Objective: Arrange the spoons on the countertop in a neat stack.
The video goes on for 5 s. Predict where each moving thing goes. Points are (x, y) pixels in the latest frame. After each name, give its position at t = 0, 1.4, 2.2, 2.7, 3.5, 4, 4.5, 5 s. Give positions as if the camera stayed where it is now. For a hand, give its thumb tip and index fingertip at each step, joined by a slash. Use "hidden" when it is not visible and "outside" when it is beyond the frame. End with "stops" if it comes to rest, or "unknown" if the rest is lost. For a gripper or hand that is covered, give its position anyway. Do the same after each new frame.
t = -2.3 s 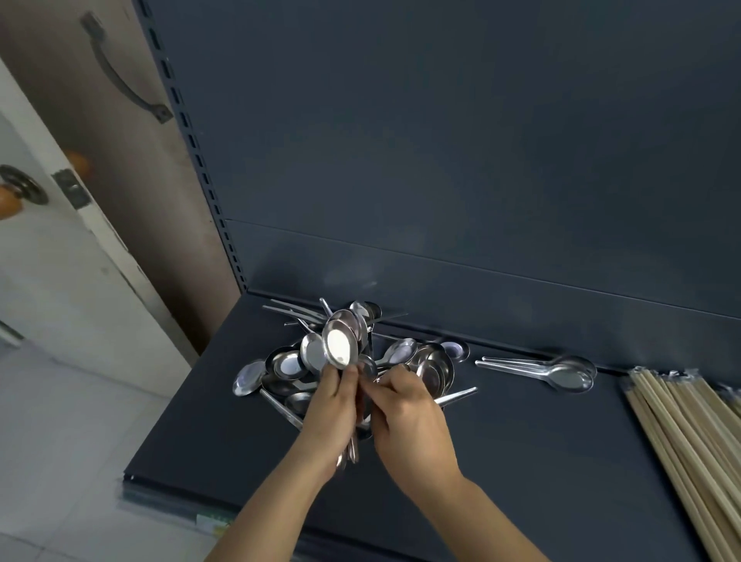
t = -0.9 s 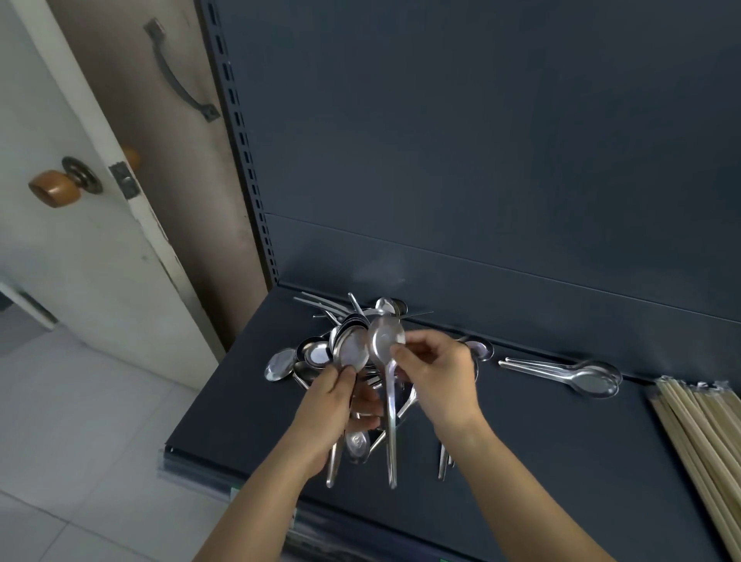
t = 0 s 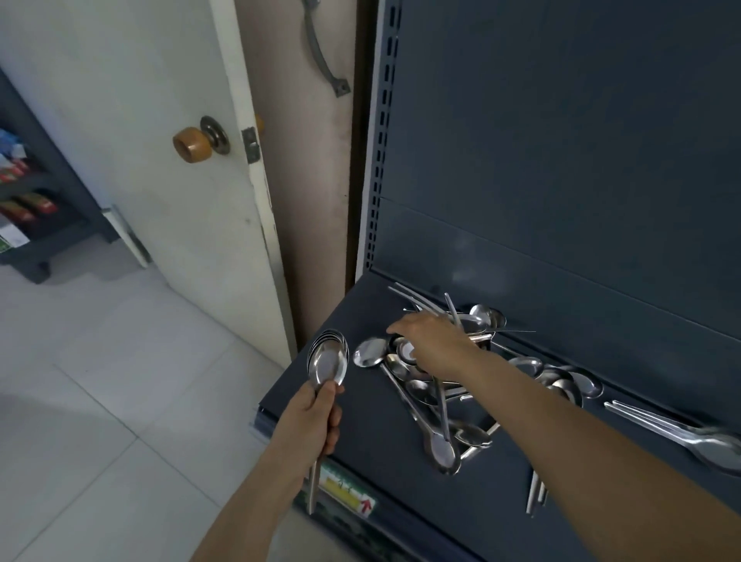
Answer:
stack of steel spoons: (325, 382) (353, 360) (452, 402) (635, 478) (703, 460) stops
stack of steel spoons: (556, 411) (556, 411) (556, 411) (556, 411) (556, 411) (556, 411) (553, 432) (573, 469)
steel spoon: (408, 348) (441, 299) (457, 396) hidden hidden hidden hidden hidden
left hand: (333, 383)/(346, 394) (355, 363)/(369, 372) (471, 393)/(480, 382) (628, 476)/(607, 461) (624, 457)/(637, 443) (590, 432)/(588, 410) (524, 415)/(516, 382) (562, 411)/(554, 411)
right hand: (420, 351)/(387, 324) (450, 268)/(450, 267) (469, 380)/(470, 375) (662, 483)/(637, 444) (739, 479)/outside (621, 427)/(636, 404) (562, 413)/(581, 403) (585, 441)/(586, 450)

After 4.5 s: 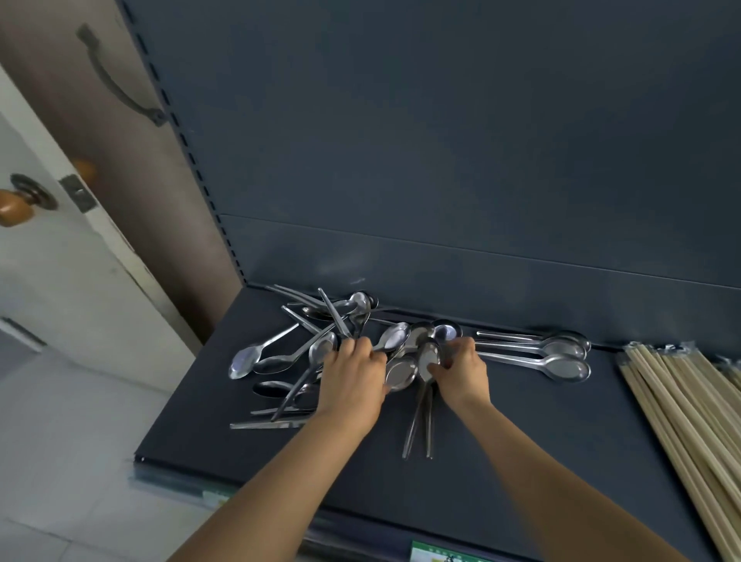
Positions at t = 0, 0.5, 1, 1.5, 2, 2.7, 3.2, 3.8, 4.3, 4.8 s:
stack of steel spoons: (426, 382) (439, 408) (410, 382) (319, 359) (301, 371) (346, 367) (381, 381) (241, 384) (235, 406) (302, 403)
pair of steel spoons: hidden (405, 336) (405, 336) (392, 344) (389, 349) (448, 344) (399, 365) hidden hidden hidden
steel spoon: (284, 424) (284, 424) (284, 424) (284, 424) (284, 424) (284, 424) (284, 424) (284, 424) (312, 421) (382, 408)
left hand: (392, 376)/(383, 349) (423, 361)/(420, 363) (412, 353)/(416, 356) (322, 336)/(328, 347) (305, 350)/(314, 361) (347, 343)/(356, 354) (390, 345)/(408, 349) (254, 354)/(264, 358) (251, 378)/(261, 378) (314, 364)/(329, 371)
right hand: (431, 363)/(447, 349) (450, 381)/(451, 388) (427, 360)/(414, 362) (405, 326)/(418, 314) (407, 333)/(414, 332) (492, 337)/(487, 319) (431, 327)/(409, 311) (336, 377)/(331, 360) (333, 416)/(348, 396) (420, 376)/(398, 380)

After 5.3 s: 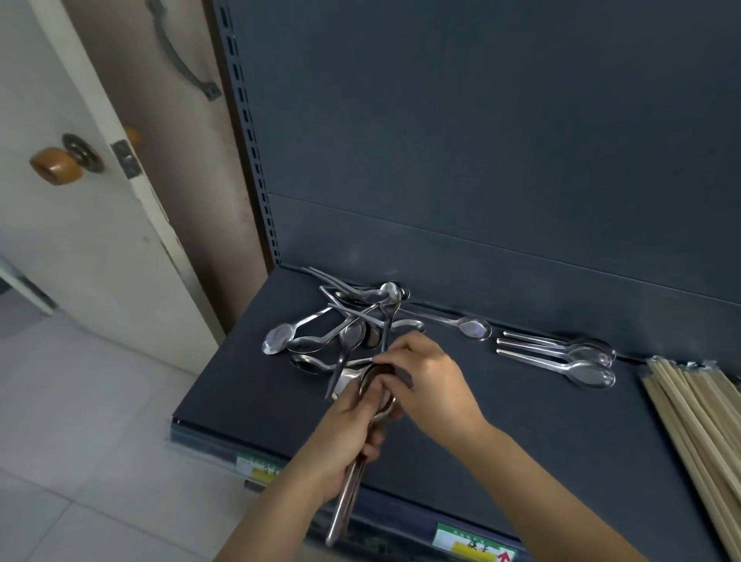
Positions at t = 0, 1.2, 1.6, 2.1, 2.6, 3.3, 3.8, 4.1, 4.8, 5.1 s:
stack of steel spoons: (370, 417) (323, 400) (423, 417) (516, 392) (564, 384) (564, 374) stops
stack of steel spoons: hidden (347, 347) (347, 347) (347, 347) (347, 347) (347, 347) (347, 347) (346, 352) (327, 363) (251, 350)
steel spoon: (346, 382) (397, 416) (446, 384) hidden hidden hidden hidden hidden hidden hidden
steel spoon: (388, 317) (388, 317) (388, 317) (388, 317) (388, 317) (388, 317) (386, 321) (389, 328) (348, 343) hidden
left hand: (379, 377)/(392, 387) (332, 377)/(341, 382) (425, 356)/(441, 370) (521, 380)/(530, 372) (551, 373)/(552, 360) (467, 362)/(473, 347) (349, 374)/(330, 367) (330, 386)/(328, 393) (315, 376)/(320, 372) (237, 365)/(248, 368)
right hand: (381, 367)/(369, 356) (409, 402)/(393, 400) (448, 379)/(456, 375) (536, 388)/(540, 363) (604, 392)/(597, 382) (522, 349)/(522, 330) (366, 328)/(370, 315) (369, 332)/(374, 322) (338, 340)/(330, 336) (321, 331)/(319, 329)

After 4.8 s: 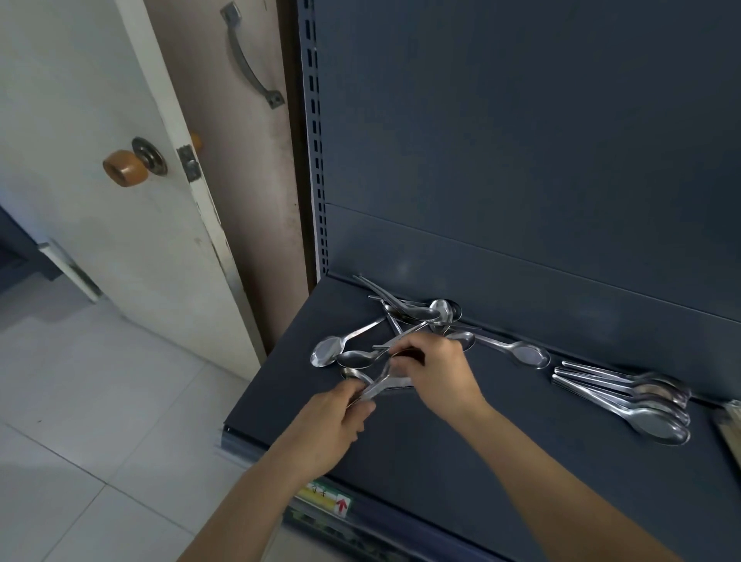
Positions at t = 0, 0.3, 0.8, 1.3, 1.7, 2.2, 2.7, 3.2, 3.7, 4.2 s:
stack of steel spoons: (380, 382) (303, 363) (280, 382) (279, 384) (301, 375) (329, 360) (296, 377) (301, 374) (338, 339) (432, 368)
steel spoon: (365, 378) (365, 378) (365, 378) (380, 392) (344, 383) hidden hidden hidden hidden hidden
steel spoon: (377, 353) (377, 353) (377, 353) (377, 353) (377, 353) (377, 353) (373, 356) (360, 360) (388, 329) (446, 357)
left hand: (372, 398)/(375, 392) (293, 379)/(302, 382) (268, 399)/(282, 391) (264, 405)/(279, 394) (296, 397)/(310, 388) (319, 384)/(337, 381) (289, 402)/(303, 394) (293, 399)/(307, 391) (331, 357)/(340, 345) (421, 384)/(439, 380)
right hand: (395, 361)/(388, 356) (377, 349)/(374, 346) (360, 354)/(318, 356) (353, 369)/(352, 370) (336, 341)/(333, 342) (364, 321)/(354, 322) (368, 373)/(347, 342) (353, 377)/(337, 346) (389, 297)/(398, 290) (474, 339)/(450, 349)

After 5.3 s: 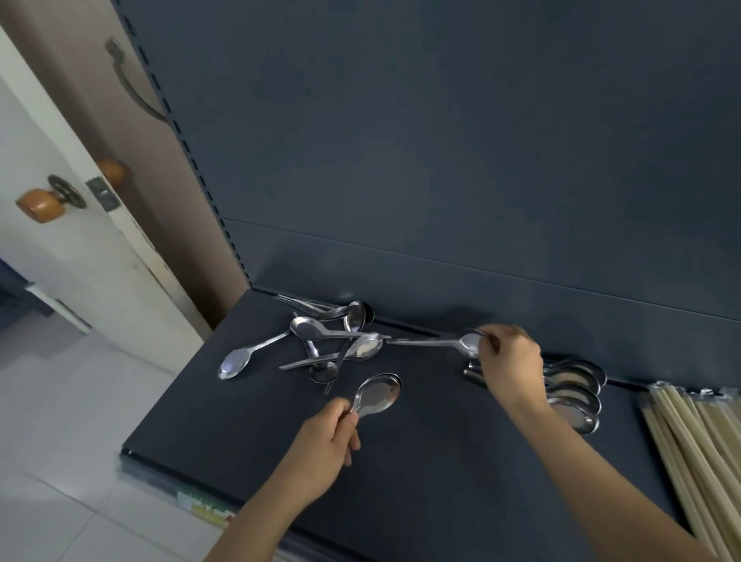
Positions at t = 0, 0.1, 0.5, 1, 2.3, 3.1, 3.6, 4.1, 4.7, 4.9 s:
stack of steel spoons: (365, 403) (366, 396) (359, 386) (265, 352) (280, 373) (223, 346) (229, 316) (225, 338) (175, 335) (176, 338)
steel spoon: (452, 343) (461, 346) (370, 379) hidden hidden hidden hidden hidden hidden hidden
steel spoon: (343, 355) (343, 355) (343, 355) (358, 354) (302, 367) hidden hidden hidden hidden hidden
steel spoon: (318, 364) (318, 364) (318, 364) (318, 364) hidden (303, 362) (243, 347) (239, 320) hidden hidden
steel spoon: (248, 352) (248, 352) (248, 352) (248, 352) (248, 352) (248, 352) hidden hidden (236, 358) (239, 374)
left hand: (353, 408)/(358, 422) (354, 402)/(362, 414) (347, 379)/(363, 405) (259, 370)/(272, 369) (274, 385)/(287, 384) (220, 359)/(233, 352) (226, 328)/(239, 313) (218, 339)/(236, 339) (172, 348)/(183, 346) (172, 350)/(184, 342)
right hand: (489, 339)/(479, 334) (506, 333)/(493, 325) (388, 349)/(375, 335) (374, 336)/(392, 337) (309, 338)/(309, 338) (320, 374)/(312, 366) (259, 323)/(241, 333) (258, 312)/(256, 319) (258, 363)/(234, 350) (254, 361)/(239, 358)

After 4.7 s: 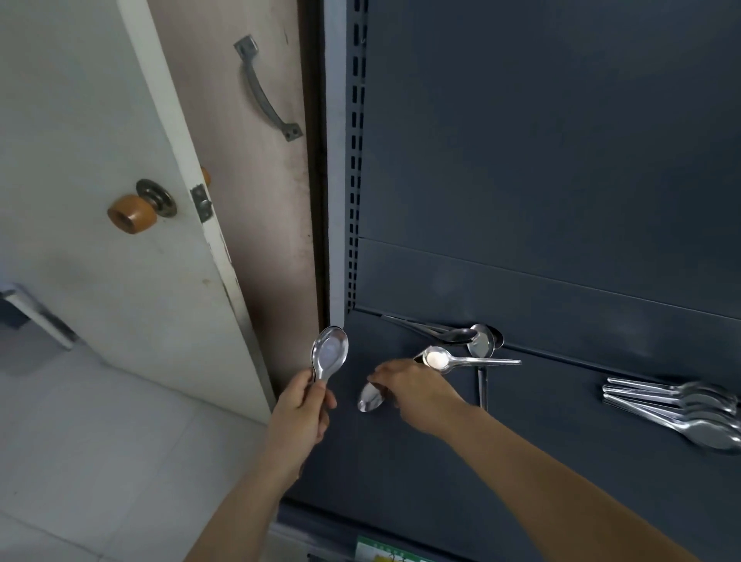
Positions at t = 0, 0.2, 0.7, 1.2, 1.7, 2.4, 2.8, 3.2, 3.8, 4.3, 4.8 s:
stack of steel spoons: (324, 366) (326, 369) (384, 379) (390, 366) (392, 365) (393, 365) (408, 368) (427, 377) (364, 370) (357, 341) (382, 332)
steel spoon: (380, 389) (381, 405) (407, 369) hidden hidden hidden hidden hidden hidden hidden hidden
steel spoon: (455, 360) (455, 360) (455, 360) (471, 370) (468, 342) (443, 331) (443, 331) (443, 331) (443, 331) (450, 367) (504, 381)
steel spoon: (482, 363) (482, 363) (482, 363) (482, 363) (482, 363) (496, 316) (523, 315) (493, 337) hidden hidden hidden
steel spoon: (440, 335) (440, 335) (440, 335) (440, 335) (440, 335) (440, 335) (440, 335) (440, 335) (420, 332) (426, 341) (440, 362)
left hand: (323, 381)/(336, 378) (323, 383)/(336, 374) (386, 385)/(401, 379) (386, 366)/(397, 384) (388, 374)/(397, 383) (388, 374)/(398, 383) (404, 377)/(414, 377) (424, 386)/(441, 391) (358, 378)/(371, 378) (354, 348)/(367, 353) (381, 337)/(392, 335)
right hand: (403, 394)/(369, 380) (395, 391)/(371, 387) (399, 363)/(407, 365) (475, 377)/(459, 358) (481, 358)/(476, 357) (490, 357)/(487, 368) (494, 369)/(496, 374) (428, 380)/(439, 388) (431, 335)/(451, 331) (458, 350)/(453, 353) (481, 349)/(473, 344)

